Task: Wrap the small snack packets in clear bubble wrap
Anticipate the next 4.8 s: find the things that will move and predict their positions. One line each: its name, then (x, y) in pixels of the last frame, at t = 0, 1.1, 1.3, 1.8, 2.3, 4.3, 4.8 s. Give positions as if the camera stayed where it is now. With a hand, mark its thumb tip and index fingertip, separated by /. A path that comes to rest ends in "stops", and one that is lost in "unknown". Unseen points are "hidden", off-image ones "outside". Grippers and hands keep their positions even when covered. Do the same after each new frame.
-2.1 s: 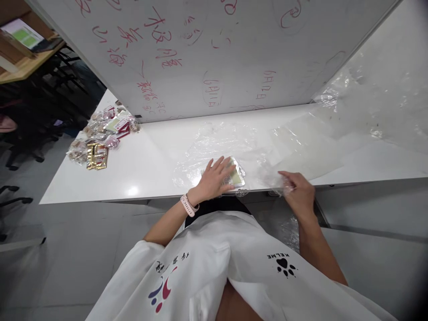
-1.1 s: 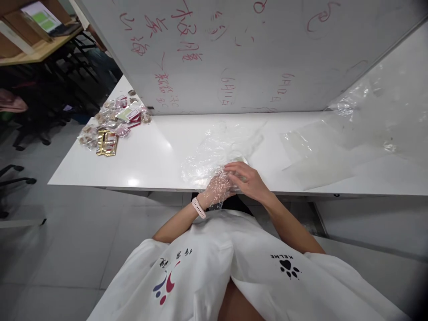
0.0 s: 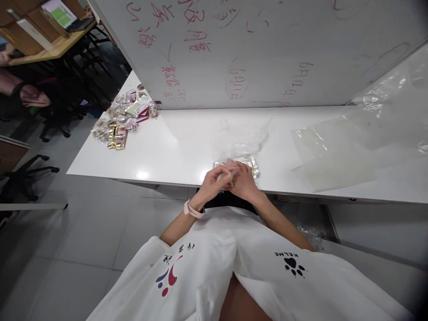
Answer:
green and silver snack packet: (239, 169) (236, 151) (235, 151) (234, 153) (237, 158) outside hidden
clear plastic wrap sheet: (239, 156) (237, 146) (237, 146) (236, 145) (237, 149) outside (405, 99)
left hand: (230, 176)/(231, 178) (238, 151)/(231, 152) (238, 146)/(229, 146) (236, 167)/(238, 155) (227, 167)/(237, 160) (212, 141)/(212, 138) (214, 141)/(216, 139)
right hand: (222, 183)/(222, 167) (252, 150)/(250, 159) (253, 140)/(252, 139) (239, 166)/(238, 150) (248, 126)/(251, 128) (400, 105)/(403, 100) unknown

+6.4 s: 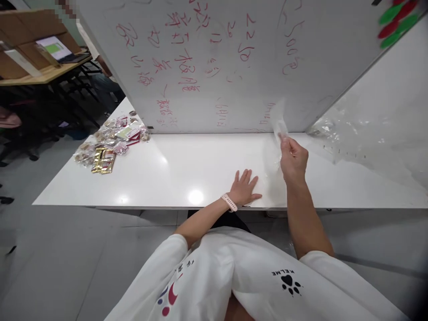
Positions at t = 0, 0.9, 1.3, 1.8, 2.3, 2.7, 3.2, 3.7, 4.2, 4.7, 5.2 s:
clear plastic wrap sheet: (271, 160) (220, 170) (219, 171) (217, 171) (217, 172) (217, 172) (217, 173) (217, 165) (219, 164) (220, 164) (217, 168)
gold and red snack packet: (104, 160) (105, 158) (120, 170) (196, 166) (219, 180) (215, 180) (212, 180) (216, 178) (219, 179) (215, 180) (214, 182)
left hand: (260, 196)/(256, 179) (117, 159)/(98, 157) (120, 176)/(112, 170) (185, 178)/(190, 170) (214, 189)/(215, 171) (214, 185)/(213, 177) (209, 207)/(210, 202) (208, 174)/(209, 177) (207, 170)/(208, 174) (207, 169)/(209, 169) (211, 183)/(207, 181)

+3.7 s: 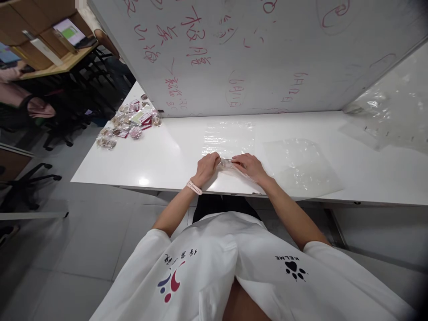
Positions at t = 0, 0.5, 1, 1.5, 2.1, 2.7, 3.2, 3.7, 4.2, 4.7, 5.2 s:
clear plastic wrap sheet: (228, 149) (230, 148) (231, 149) (228, 152) (229, 154) (227, 153) (228, 155) (221, 153) (218, 153) (224, 155) (228, 158)
gold and red snack packet: (226, 163) (229, 164) (225, 165) (223, 167) (227, 167) (226, 158) (227, 158) (221, 153) (219, 153) (225, 155) (230, 156)
left hand: (218, 158)/(219, 161) (218, 154)/(218, 159) (218, 153)/(219, 154) (220, 167)/(217, 166) (223, 171)/(222, 165) (220, 152)/(220, 157) (223, 156)/(216, 160) (211, 143)/(206, 141) (203, 145)/(200, 146) (215, 147)/(213, 143) (217, 148)/(214, 144)
right hand: (231, 163)/(230, 165) (247, 158)/(246, 164) (228, 170)/(227, 160) (233, 168)/(230, 164) (235, 171)/(235, 166) (234, 155)/(232, 155) (229, 155)/(236, 162) (231, 161)/(229, 149) (232, 160)/(228, 150) (231, 160)/(236, 144) (238, 158)/(235, 156)

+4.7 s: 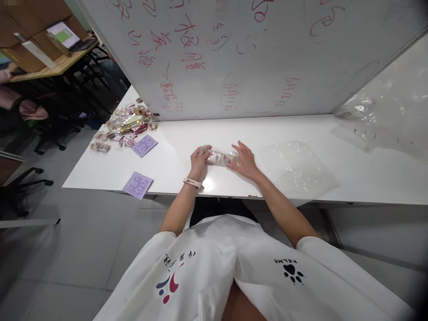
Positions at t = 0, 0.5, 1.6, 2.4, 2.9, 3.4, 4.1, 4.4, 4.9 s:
clear plastic wrap sheet: (220, 158) (224, 161) (357, 100) hidden hidden hidden hidden hidden hidden
gold and red snack packet: (221, 159) (224, 161) (357, 100) hidden hidden hidden hidden hidden hidden
clear plastic wrap sheet: (298, 170) (298, 170) (298, 170) (242, 159) (224, 166) (259, 142) (233, 155) (240, 153) (239, 154)
purple square packet: (137, 185) (137, 185) (137, 185) (137, 185) (137, 185) (137, 185) (137, 185) (137, 185) (137, 170)
left hand: (211, 151)/(209, 147) (212, 151)/(210, 147) (199, 170)/(196, 167) (201, 170)/(200, 165) (212, 156)/(207, 158) (190, 145)/(194, 147) (187, 173)/(182, 172) (159, 178)/(138, 173) (143, 174)/(143, 160)
right hand: (227, 163)/(231, 147) (234, 161)/(231, 160) (361, 93)/(366, 95) (237, 177)/(242, 159) (219, 180)/(219, 166) unknown

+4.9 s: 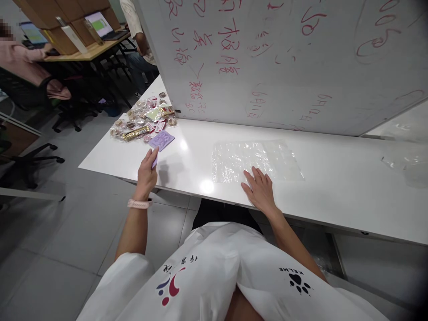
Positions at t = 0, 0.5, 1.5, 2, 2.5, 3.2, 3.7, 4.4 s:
clear plastic wrap sheet: (255, 161) (255, 161) (255, 161) (255, 161) (255, 161) (260, 162) (259, 161) (266, 170)
purple square packet: (154, 161) (182, 151) stops
small red and white packet: hidden hidden hidden hidden hidden (231, 165) (233, 162) (257, 173)
left hand: (159, 166)/(161, 153) (164, 127)/(158, 123) (165, 123)/(161, 115) (167, 122)/(159, 116) (158, 123)/(149, 116) (225, 162)/(240, 160) (226, 166)/(229, 163) (255, 177)/(253, 171)
right hand: (244, 183)/(244, 171) (244, 184)/(244, 173) (245, 184)/(244, 173) (245, 184)/(244, 173) (245, 184)/(245, 174) (245, 182)/(244, 172) (245, 182)/(244, 173) (265, 190)/(262, 179)

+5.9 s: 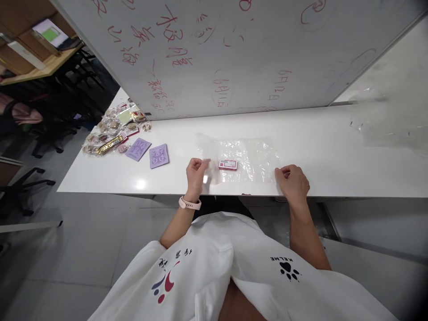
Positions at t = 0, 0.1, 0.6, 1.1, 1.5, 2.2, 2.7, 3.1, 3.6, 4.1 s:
clear plastic wrap sheet: (241, 160) (245, 161) (247, 156) (224, 155) (226, 160) (229, 160) (230, 158) (227, 168) (225, 181) (233, 172)
small red and white packet: (228, 165) (228, 165) (230, 165) (227, 164) (227, 166) (229, 165) (232, 165) (228, 178) (225, 192) (231, 177)
left hand: (209, 161)/(202, 165) (217, 160)/(211, 164) (243, 185)/(242, 174) (236, 186)/(241, 171) (212, 168)/(216, 166) (220, 164)/(227, 157) (238, 172)/(237, 152) (229, 199)/(233, 165) (221, 192)/(226, 183) (229, 166)/(232, 160)
right hand: (277, 170)/(280, 171) (276, 171)/(281, 167) (273, 154)/(275, 146) (224, 153)/(219, 148) (228, 154)/(223, 151) (234, 164)/(227, 164) (232, 166)/(229, 156) (235, 184)/(231, 173) (236, 193)/(229, 186) (238, 171)/(244, 170)

